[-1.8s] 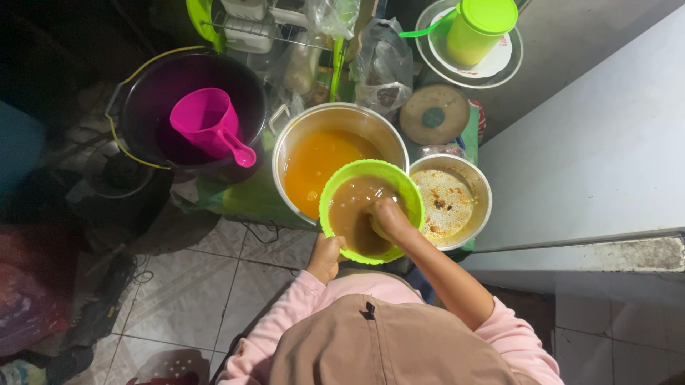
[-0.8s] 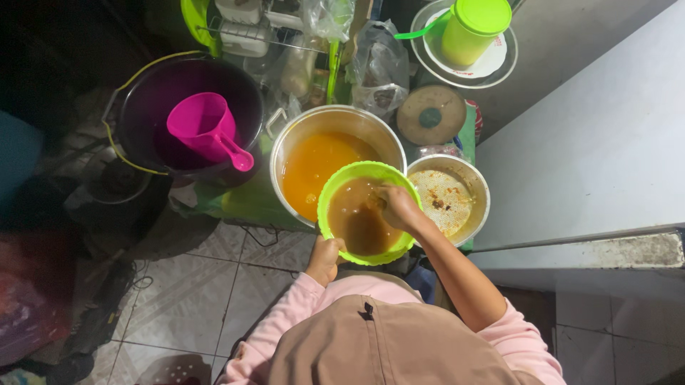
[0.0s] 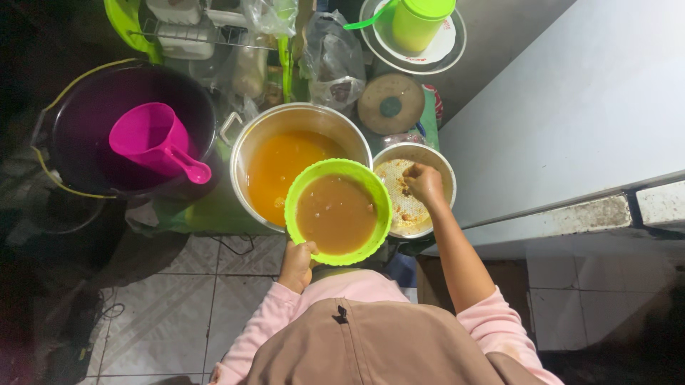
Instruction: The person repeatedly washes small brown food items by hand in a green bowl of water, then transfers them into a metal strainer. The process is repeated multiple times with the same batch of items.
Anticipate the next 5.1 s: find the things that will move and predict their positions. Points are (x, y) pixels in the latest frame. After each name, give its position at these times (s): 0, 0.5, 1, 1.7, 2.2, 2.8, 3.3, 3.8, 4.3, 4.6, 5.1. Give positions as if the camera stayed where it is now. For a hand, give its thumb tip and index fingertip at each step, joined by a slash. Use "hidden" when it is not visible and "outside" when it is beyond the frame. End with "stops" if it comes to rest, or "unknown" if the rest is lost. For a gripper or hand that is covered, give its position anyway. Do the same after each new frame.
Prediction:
right hand: (406, 179)/(407, 174) (399, 166)/(393, 157) (326, 232)/(312, 211) (334, 241)/(332, 232) (325, 224)/(320, 223) (332, 225)/(322, 222) (335, 216)/(328, 215) (352, 202)/(348, 193) (403, 188)/(400, 183) (408, 192)/(407, 182) (362, 185)/(353, 197)

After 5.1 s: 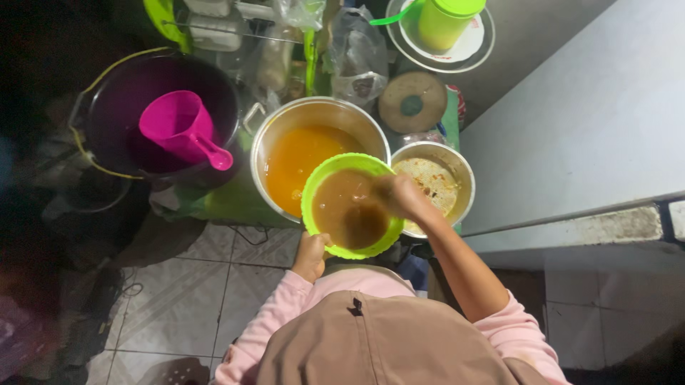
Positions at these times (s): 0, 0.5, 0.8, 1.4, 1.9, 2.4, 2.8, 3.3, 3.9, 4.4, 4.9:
clump of brown food pulp: hidden hidden (348, 220) (348, 205) hidden hidden hidden (344, 217) hidden hidden (352, 215)
right hand: (379, 178)/(370, 191) (354, 229)/(343, 216) (346, 223)/(346, 220) (349, 213)/(341, 202) (352, 213)/(343, 209) (363, 209)/(355, 197) (362, 228)/(351, 222) (350, 204)/(338, 212) (354, 215)/(347, 199) (369, 223)/(361, 223) (354, 218)/(345, 207)

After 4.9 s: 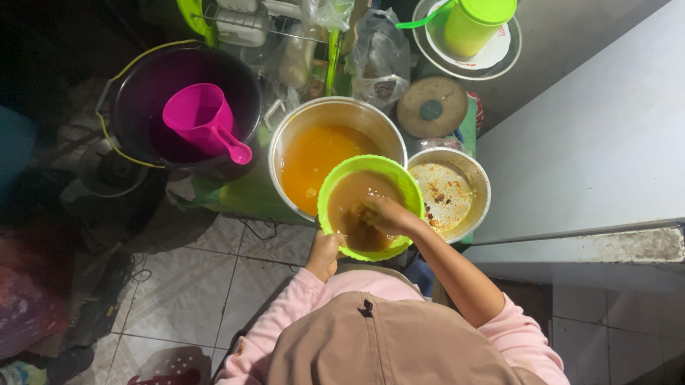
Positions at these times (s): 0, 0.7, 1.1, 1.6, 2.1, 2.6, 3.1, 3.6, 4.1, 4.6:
clump of brown food pulp: (365, 216) hidden hidden hidden (377, 202) hidden hidden hidden hidden (361, 226)
right hand: (367, 219)/(358, 207) (359, 197)/(361, 194) (367, 209)/(359, 207) (374, 194)/(373, 183) (371, 208)/(368, 203) (430, 181)/(429, 174) (451, 189)/(444, 182) (355, 212)/(350, 191) (365, 228)/(351, 209) (360, 232)/(359, 225)

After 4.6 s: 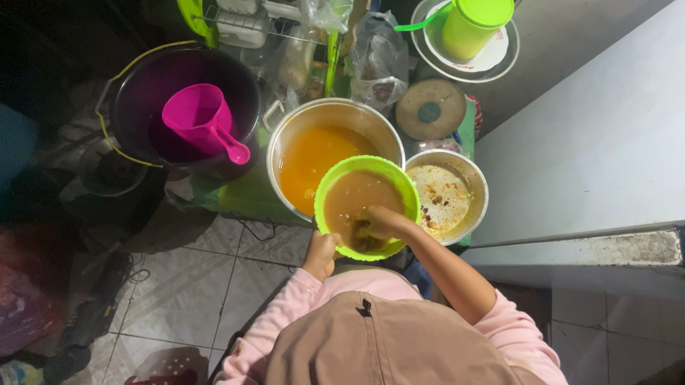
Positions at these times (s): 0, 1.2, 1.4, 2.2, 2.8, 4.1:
clump of brown food pulp: (361, 228) hidden hidden (355, 228) (358, 207) (368, 193)
right hand: (360, 233)/(359, 226) (367, 218)/(354, 211) (371, 216)/(355, 213) (365, 233)/(357, 227) (371, 217)/(349, 195) (366, 191)/(363, 188)

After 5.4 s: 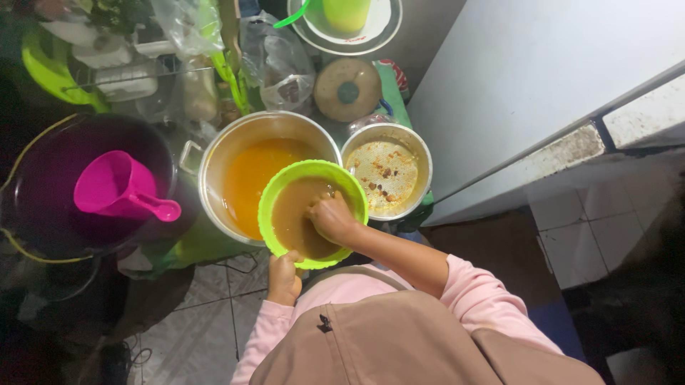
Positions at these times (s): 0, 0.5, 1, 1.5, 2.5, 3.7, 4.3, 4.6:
clump of brown food pulp: hidden (332, 203) hidden hidden hidden (319, 203) (313, 222) (310, 231)
right hand: (315, 215)/(310, 217) (324, 209)/(326, 204) (381, 173)/(381, 168) (390, 153)/(388, 147) (324, 230)/(314, 219) (325, 208)/(314, 205) (320, 243)/(308, 238) (308, 237)/(309, 234)

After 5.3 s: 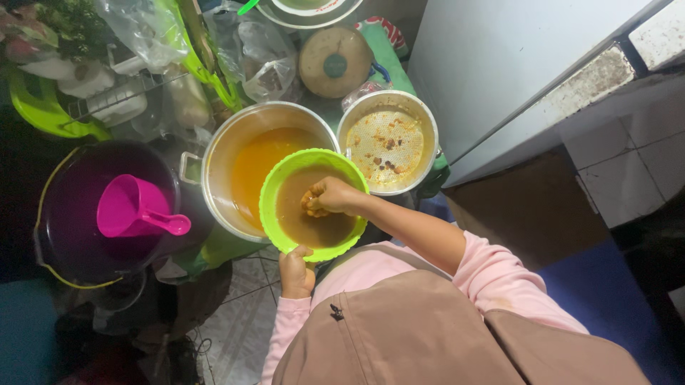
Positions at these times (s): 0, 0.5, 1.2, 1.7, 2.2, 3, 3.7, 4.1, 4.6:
green plastic bowl: (314, 205) (314, 205) (315, 206) (314, 205) (315, 205) (315, 206) (315, 203) (309, 196) (300, 199)
clump of brown food pulp: (312, 202) (312, 197) (309, 203) (311, 201) (311, 201) (308, 205) (304, 200) (303, 197) (297, 188)
left hand: (309, 251)/(302, 231) (309, 251)/(302, 231) (309, 252)/(302, 232) (309, 251)/(303, 231) (309, 251)/(302, 231) (310, 251)/(303, 231) (307, 251)/(300, 233) (300, 248)/(294, 230) (292, 253)/(283, 230)
right hand: (308, 206)/(305, 207) (311, 210)/(306, 197) (308, 207)/(312, 206) (305, 203)/(308, 205) (305, 198)/(304, 205) (299, 209)/(303, 209) (311, 206)/(302, 199) (321, 196)/(305, 192) (296, 192)/(294, 190)

